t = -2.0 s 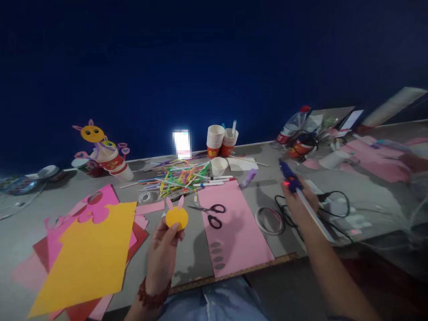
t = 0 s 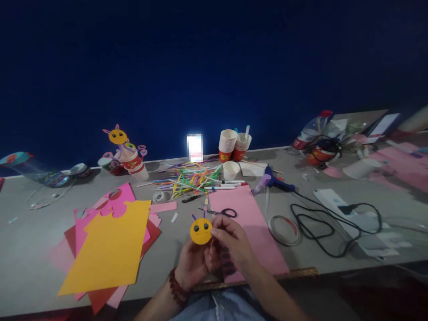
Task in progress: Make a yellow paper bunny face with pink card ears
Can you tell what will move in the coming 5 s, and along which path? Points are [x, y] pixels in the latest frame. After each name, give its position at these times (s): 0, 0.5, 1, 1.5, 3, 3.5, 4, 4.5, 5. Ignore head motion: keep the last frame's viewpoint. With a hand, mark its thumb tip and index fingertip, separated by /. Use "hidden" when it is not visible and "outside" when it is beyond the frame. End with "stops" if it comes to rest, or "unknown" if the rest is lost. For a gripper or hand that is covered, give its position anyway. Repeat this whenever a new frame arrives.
yellow paper bunny face with pink ears: [201, 231] [206, 227] [204, 226] [204, 223] [204, 228] [205, 228] [208, 227] [214, 218] [215, 214]
left hand: [203, 234]/[211, 245] [196, 229]/[196, 234] [196, 228]/[195, 233] [197, 224]/[196, 231] [198, 229]/[197, 236] [198, 229]/[197, 236] [202, 230]/[201, 231] [181, 218]/[184, 219] [187, 222]/[190, 215]
right hand: [211, 229]/[216, 234] [215, 226]/[219, 232] [213, 225]/[216, 232] [212, 222]/[216, 230] [212, 226]/[216, 233] [212, 227]/[216, 234] [216, 226]/[220, 233] [223, 219]/[225, 225] [223, 216]/[225, 222]

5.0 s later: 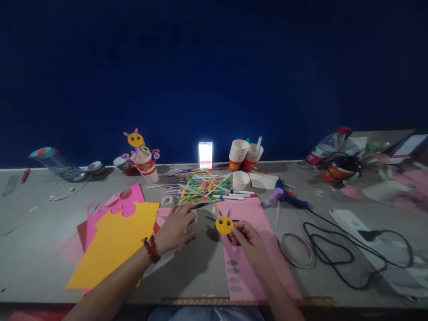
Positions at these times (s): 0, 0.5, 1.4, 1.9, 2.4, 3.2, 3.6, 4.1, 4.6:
yellow paper bunny face with pink ears: [224, 225] [225, 224] [229, 224] [230, 225] [231, 225] [220, 233] [222, 241] [226, 226] [227, 216]
left hand: [194, 229]/[198, 222] [194, 222]/[201, 224] [192, 210]/[193, 207] [194, 211]/[194, 211] [195, 212]/[197, 204] [214, 235]/[210, 238] [209, 243]/[207, 249] [231, 267]/[232, 235] [204, 254]/[210, 232]
right hand: [232, 228]/[234, 234] [234, 226]/[234, 232] [237, 227]/[239, 233] [239, 228]/[241, 233] [240, 228]/[241, 234] [228, 236]/[230, 241] [231, 241]/[233, 248] [235, 228]/[236, 232] [235, 219]/[237, 224]

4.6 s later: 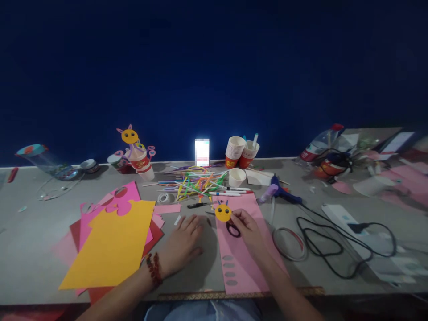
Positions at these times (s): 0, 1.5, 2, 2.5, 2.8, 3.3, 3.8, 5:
yellow paper bunny face with pink ears: [223, 212] [197, 209] stops
left hand: [201, 250]/[206, 228] [192, 208]/[189, 212] [193, 205]/[189, 210] [192, 205]/[189, 207] [194, 219]/[196, 215] [198, 233]/[202, 225] [198, 231]/[202, 223] [198, 228]/[201, 222]
right hand: [230, 215]/[232, 220] [205, 208]/[206, 212] [219, 208]/[219, 213] [221, 210]/[224, 216] [244, 167]/[241, 169] [241, 146]/[240, 149] [241, 146]/[241, 147] [240, 143]/[242, 142]

